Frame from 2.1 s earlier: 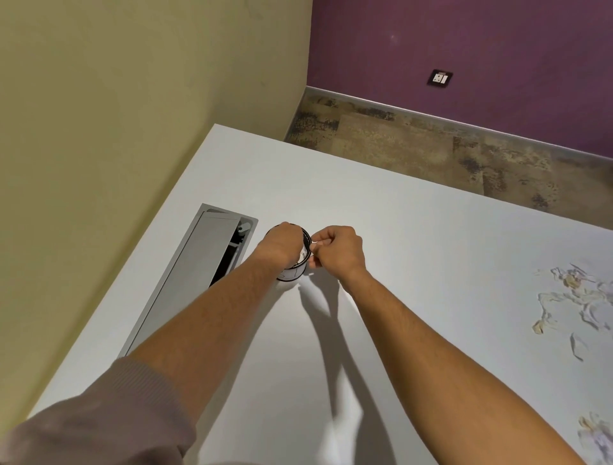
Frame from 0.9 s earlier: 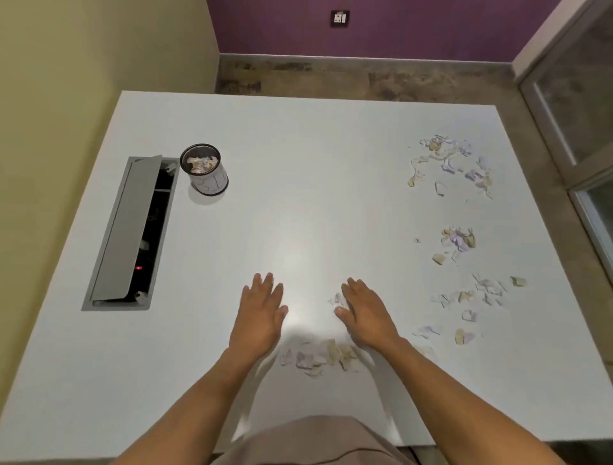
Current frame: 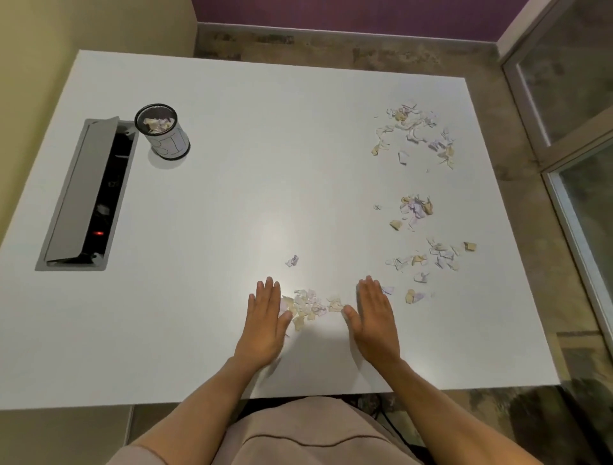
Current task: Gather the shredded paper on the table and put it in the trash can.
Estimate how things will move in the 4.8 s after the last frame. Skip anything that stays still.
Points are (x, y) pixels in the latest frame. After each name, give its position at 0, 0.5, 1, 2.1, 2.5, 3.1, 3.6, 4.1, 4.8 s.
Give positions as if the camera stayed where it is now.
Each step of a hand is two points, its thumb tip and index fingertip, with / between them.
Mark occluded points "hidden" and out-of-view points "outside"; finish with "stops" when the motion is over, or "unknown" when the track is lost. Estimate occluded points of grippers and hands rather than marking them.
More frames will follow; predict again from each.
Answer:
white and yellow paper shreds: (308, 307) (324, 303) (310, 309) (310, 310) (309, 303) (259, 250) (190, 163) (147, 99) (153, 104)
left hand: (286, 311)/(273, 283) (321, 305)/(313, 273) (300, 333)/(277, 288) (302, 317)/(306, 315) (300, 311)/(299, 305) (265, 257)/(263, 249) (200, 168)/(194, 159) (154, 110)/(148, 106) (136, 118)/(138, 112)
right hand: (348, 305)/(361, 279) (349, 314)/(365, 287) (350, 322)/(367, 291) (323, 309)/(317, 307) (328, 305)/(322, 308) (295, 254)/(294, 250) (229, 172)/(229, 166) (195, 131)/(194, 124) (161, 104)/(160, 96)

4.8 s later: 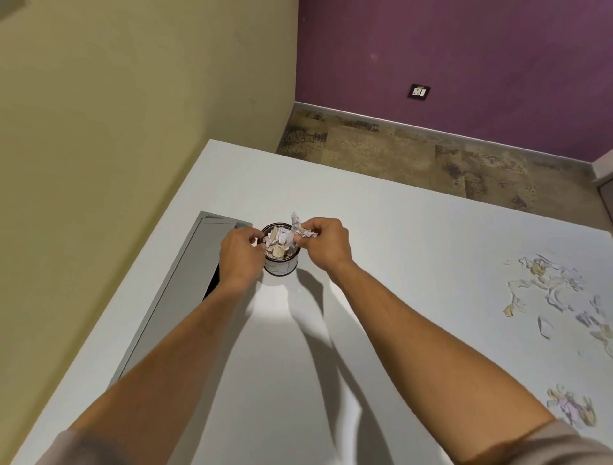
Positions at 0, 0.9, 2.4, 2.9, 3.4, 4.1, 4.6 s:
left hand: (262, 244)/(264, 235) (276, 248)/(278, 244) (281, 241)/(283, 243) (326, 286)/(335, 277) (389, 440)/(385, 424) outside outside
right hand: (295, 239)/(296, 231) (303, 248)/(301, 235) (313, 244)/(309, 244) (375, 323)/(361, 321) (442, 458)/(430, 453) outside outside

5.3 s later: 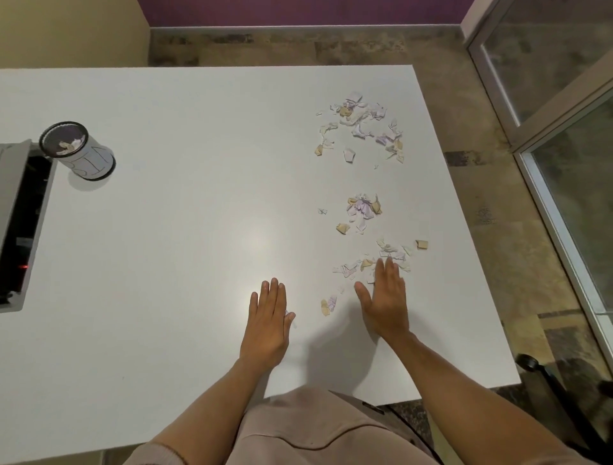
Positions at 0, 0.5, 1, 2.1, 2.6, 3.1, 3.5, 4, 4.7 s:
white and tan paper scraps: (374, 264) (333, 278) (330, 285) (307, 296) (302, 304) (282, 287) (220, 252) (103, 174) (46, 118)
left hand: (288, 312)/(278, 285) (291, 302)/(280, 276) (290, 298)/(280, 271) (295, 318)/(298, 288) (290, 303)/(295, 303) (277, 294)/(277, 294) (217, 260)/(215, 257) (100, 182)/(93, 178) (54, 129)/(49, 124)
right hand: (358, 282)/(381, 262) (347, 282)/(353, 261) (373, 255)/(386, 241) (309, 308)/(306, 279) (318, 298)/(311, 302) (285, 286)/(285, 283) (224, 252)/(228, 249) (113, 178)/(115, 176) (45, 123)/(43, 116)

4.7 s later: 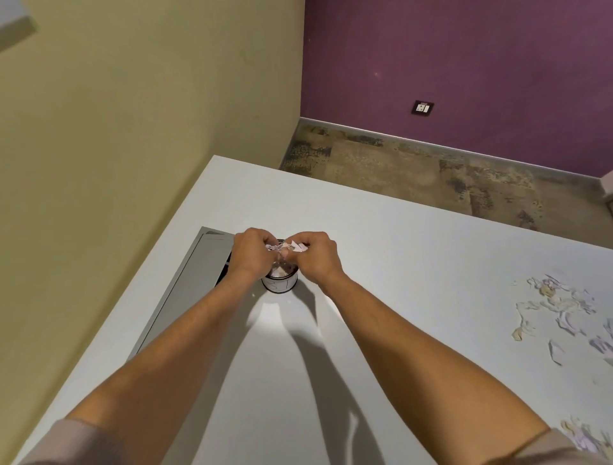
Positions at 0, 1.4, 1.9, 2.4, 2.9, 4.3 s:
white and tan paper scraps: (285, 248) hidden (288, 264) hidden hidden hidden
purple and yellow paper shreds: (586, 438) (586, 438) (586, 438) (586, 438) (586, 438) outside
left hand: (281, 255)/(278, 248) (288, 267)/(287, 270) (270, 255)/(279, 248) (355, 351)/(365, 353) outside/(463, 442) outside/(548, 442)
right hand: (283, 253)/(284, 246) (311, 268)/(300, 252) (335, 296)/(320, 282) (425, 385)/(410, 369) outside outside/(556, 438)

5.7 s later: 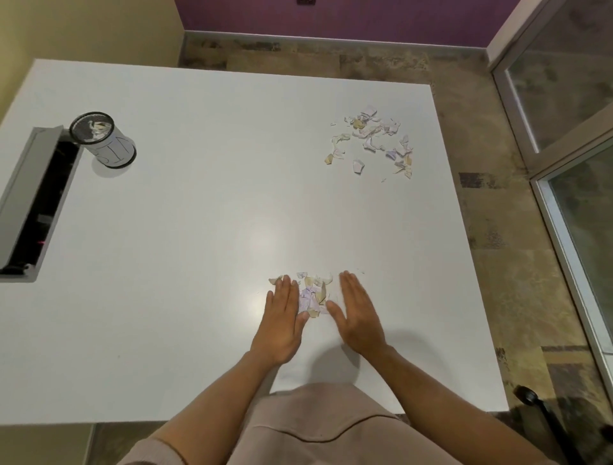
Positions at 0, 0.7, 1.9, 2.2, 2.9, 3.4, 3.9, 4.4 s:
purple and yellow paper shreds: (312, 293) (306, 296) (307, 316) (307, 314) (316, 296) (330, 292) (340, 290) (351, 293)
left hand: (304, 310)/(291, 282) (292, 288)/(275, 262) (281, 334)/(291, 302) (295, 321)/(303, 304) (300, 302)/(314, 299) (318, 296)/(338, 282) (323, 292)/(304, 259) (328, 335)/(332, 289)
right hand: (330, 302)/(344, 274) (318, 303)/(322, 276) (311, 329)/(323, 289) (309, 321)/(310, 293) (313, 302)/(310, 291) (323, 285)/(312, 279) (338, 284)/(331, 279) (349, 286)/(341, 281)

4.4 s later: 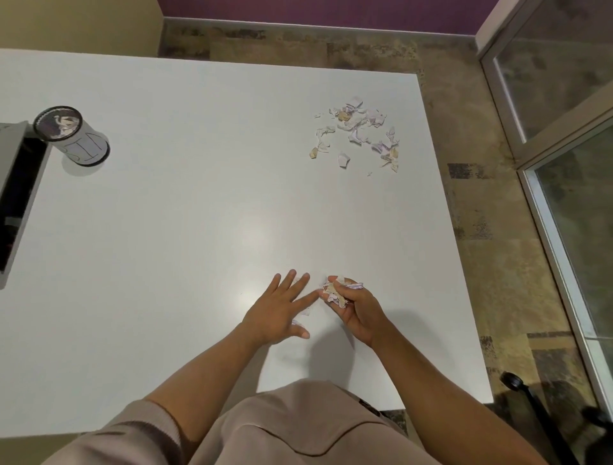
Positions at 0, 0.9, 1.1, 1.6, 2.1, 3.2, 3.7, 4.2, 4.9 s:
purple and yellow paper shreds: (337, 291) (348, 287) (340, 287) (323, 291) (285, 280) (96, 119) (56, 109) (56, 118) (53, 121)
left hand: (313, 335)/(317, 287) (312, 295)/(326, 286) (295, 313)/(305, 301) (272, 311)/(269, 317) (224, 297)/(238, 295) (35, 115)/(22, 110) (19, 111)/(31, 102) (24, 107)/(31, 95) (77, 216)/(77, 207)
right hand: (334, 284)/(326, 279) (345, 280)/(340, 276) (337, 281)/(330, 276) (317, 284)/(311, 281) (278, 274)/(273, 269) (77, 113)/(77, 108) (51, 111)/(30, 90) (63, 114)/(37, 86) (131, 150)/(126, 148)

